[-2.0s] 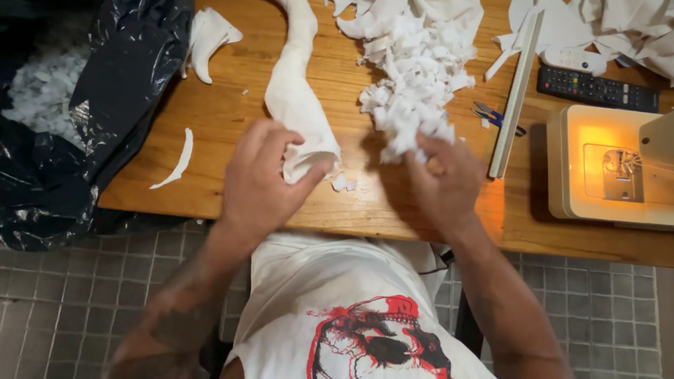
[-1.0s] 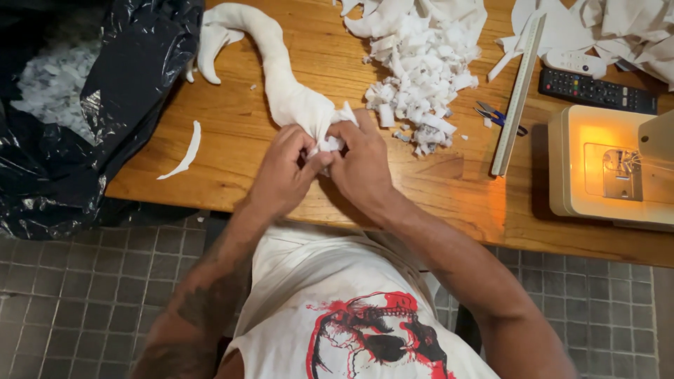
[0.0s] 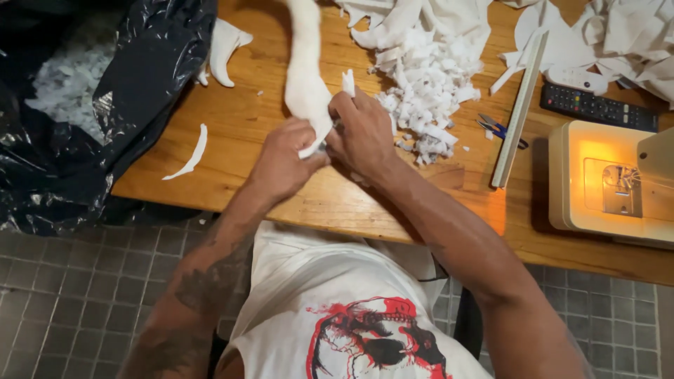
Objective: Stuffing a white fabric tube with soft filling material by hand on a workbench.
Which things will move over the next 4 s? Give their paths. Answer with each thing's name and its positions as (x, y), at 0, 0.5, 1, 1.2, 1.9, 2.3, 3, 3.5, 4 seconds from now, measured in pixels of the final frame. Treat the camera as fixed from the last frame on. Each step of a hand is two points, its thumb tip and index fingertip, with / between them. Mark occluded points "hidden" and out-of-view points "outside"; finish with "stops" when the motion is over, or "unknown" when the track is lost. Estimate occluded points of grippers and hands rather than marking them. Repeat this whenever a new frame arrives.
white fabric tube: (304, 76) (306, 79) (308, 81) (312, 83) (315, 76) (318, 74) (318, 74) (318, 74) (321, 79)
handful of white filling scraps: hidden hidden hidden hidden (397, 75) (413, 88) (397, 28) (396, 90) (450, 85)
left hand: (330, 154)/(305, 156) (294, 115)/(273, 134) (333, 147)/(323, 156) (348, 156)/(340, 161) (346, 143)/(339, 122) (399, 92)/(388, 42) outside/(399, 28) (404, 5)/(409, 30) (352, 156)/(347, 124)
right hand: (324, 122)/(337, 114) (324, 139)/(322, 144) (329, 132)/(331, 116) (350, 126)/(358, 119) (388, 80)/(403, 77) (436, 83)/(426, 84) (377, 87)/(388, 48) (385, 92)/(389, 72) (466, 81)/(464, 61)

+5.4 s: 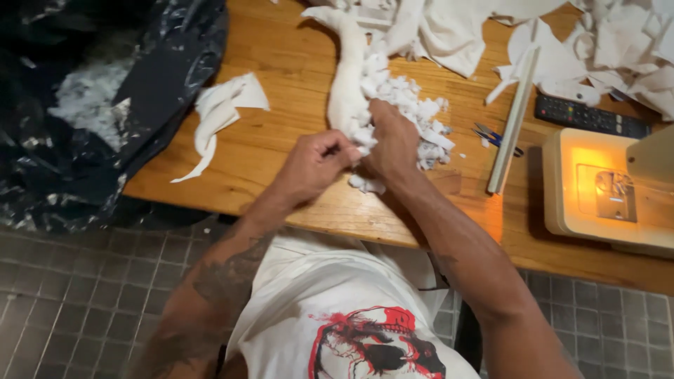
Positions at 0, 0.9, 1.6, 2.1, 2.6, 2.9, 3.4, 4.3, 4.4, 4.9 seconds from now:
white fabric tube: (347, 89) (320, 81) (336, 80) (331, 84) (334, 93) (319, 78) (317, 82) (305, 83) (306, 85) (298, 79)
handful of white filling scraps: (363, 135) (354, 134) (354, 141) (345, 148) (361, 147) (348, 140) (343, 147) (340, 151) (340, 151) hidden
left hand: (359, 153)/(354, 157) (348, 158)/(341, 154) (339, 154)/(335, 148) (329, 155)/(317, 158) (358, 165)/(345, 175) (332, 142)/(317, 141) (331, 140)/(323, 128) (329, 135)/(324, 129) (331, 132)/(328, 125) (342, 142)/(329, 109)
right hand: (350, 138)/(370, 121) (346, 141)/(353, 126) (367, 140)/(357, 116) (355, 151)/(343, 125) (364, 138)/(369, 125) (358, 131)/(355, 117) (334, 161)/(341, 157) (368, 124)/(359, 114) (353, 130)/(359, 121) (348, 140)/(353, 139)

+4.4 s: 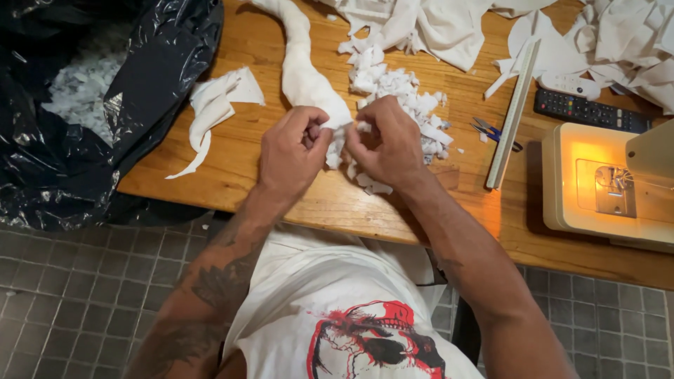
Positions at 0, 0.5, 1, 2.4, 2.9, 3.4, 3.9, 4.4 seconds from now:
white fabric tube: (302, 79) (294, 73) (300, 61) (309, 68) (310, 63) (308, 65) (312, 65) (308, 74)
left hand: (328, 127)/(325, 121) (339, 138)/(326, 104) (339, 95)/(333, 99) (320, 148)/(304, 156) (307, 148)/(296, 154) (301, 141)/(291, 152) (329, 157)/(310, 169) (296, 135)/(286, 145)
right hand: (351, 125)/(357, 116) (345, 136)/(351, 134) (355, 139)/(363, 144) (320, 101)/(308, 96) (321, 93)/(316, 90) (323, 126)/(311, 91) (322, 84)/(323, 90) (329, 132)/(322, 98)

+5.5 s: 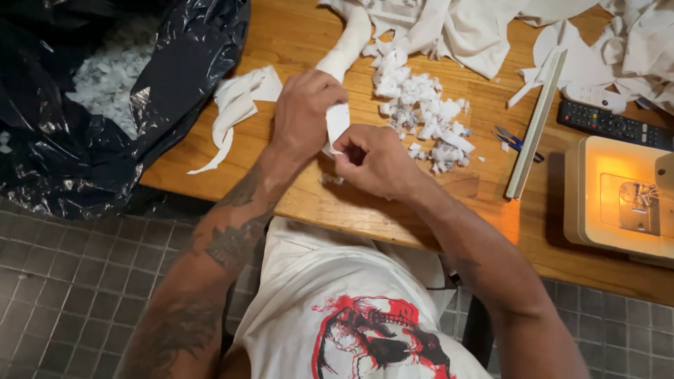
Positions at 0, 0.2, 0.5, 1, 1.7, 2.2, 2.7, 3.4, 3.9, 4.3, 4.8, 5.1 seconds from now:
white fabric tube: (337, 63) (338, 65) (334, 66) (337, 61) (342, 67) (336, 59) (335, 71) (317, 58) (338, 52) (352, 64) (347, 57) (339, 69)
left hand: (342, 101)/(349, 102) (347, 111)/(350, 100) (322, 149)/(347, 108) (344, 101)/(347, 85) (316, 119)/(340, 92) (334, 91)/(329, 96) (319, 130)/(310, 127) (328, 139)/(317, 147) (317, 126)/(302, 128) (316, 145)/(306, 146) (332, 150)/(322, 151) (337, 153)/(327, 157)
right hand: (336, 156)/(337, 152) (350, 141)/(350, 140) (343, 153)/(362, 139) (339, 151)/(353, 169) (337, 159)/(356, 161) (341, 156)/(361, 162) (343, 144)/(331, 96) (322, 85)/(322, 82) (332, 127)/(313, 99) (344, 133)/(325, 107) (342, 90)/(333, 84) (351, 104)/(351, 93)

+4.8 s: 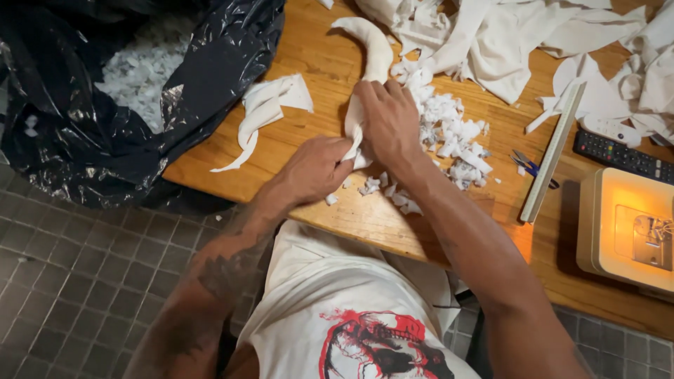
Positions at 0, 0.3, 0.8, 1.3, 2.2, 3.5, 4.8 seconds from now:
white fabric tube: (374, 74) (364, 84) (357, 77) (353, 64) (346, 71) (357, 86) (354, 84)
left hand: (352, 161)/(342, 162) (357, 165)/(346, 167) (353, 92)/(344, 68) (366, 81)/(374, 70) (332, 75)/(338, 77) (359, 140)/(348, 148) (353, 128)/(339, 134)
right hand: (366, 104)/(358, 98) (373, 117)/(373, 107) (361, 107)/(368, 102) (353, 119)/(364, 108) (355, 124)/(359, 84) (373, 110)/(371, 97) (384, 119)/(360, 98)

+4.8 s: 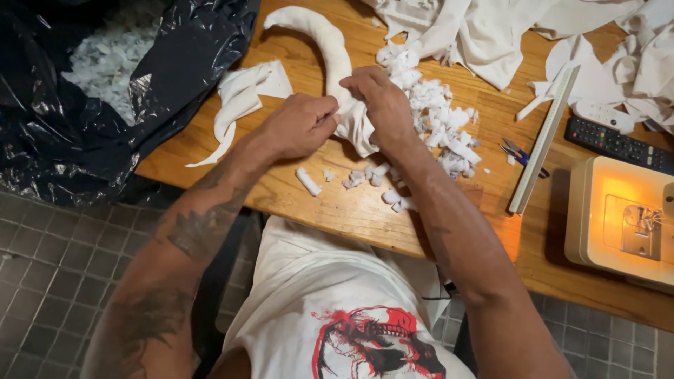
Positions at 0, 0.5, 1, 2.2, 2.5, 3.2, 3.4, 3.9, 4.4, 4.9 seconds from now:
white fabric tube: (338, 69) (337, 63) (332, 75) (326, 67) (334, 69) (338, 60) (334, 61) (333, 59) (323, 53) (328, 49)
left hand: (337, 118)/(323, 124) (341, 120)/(333, 122) (332, 119)/(318, 121) (325, 97)/(321, 109) (327, 98)/(326, 111) (320, 71)/(318, 76) (327, 49)/(344, 31) (343, 36)/(342, 41) (340, 46)/(336, 42) (315, 30)/(348, 38)
right hand: (371, 107)/(345, 85) (365, 122)/(348, 80) (350, 121)/(345, 85) (341, 109)/(350, 94) (345, 96)/(354, 95) (339, 104)/(354, 98) (352, 106)/(366, 108) (340, 120)/(364, 116) (339, 122)/(361, 118) (347, 116)/(364, 115)

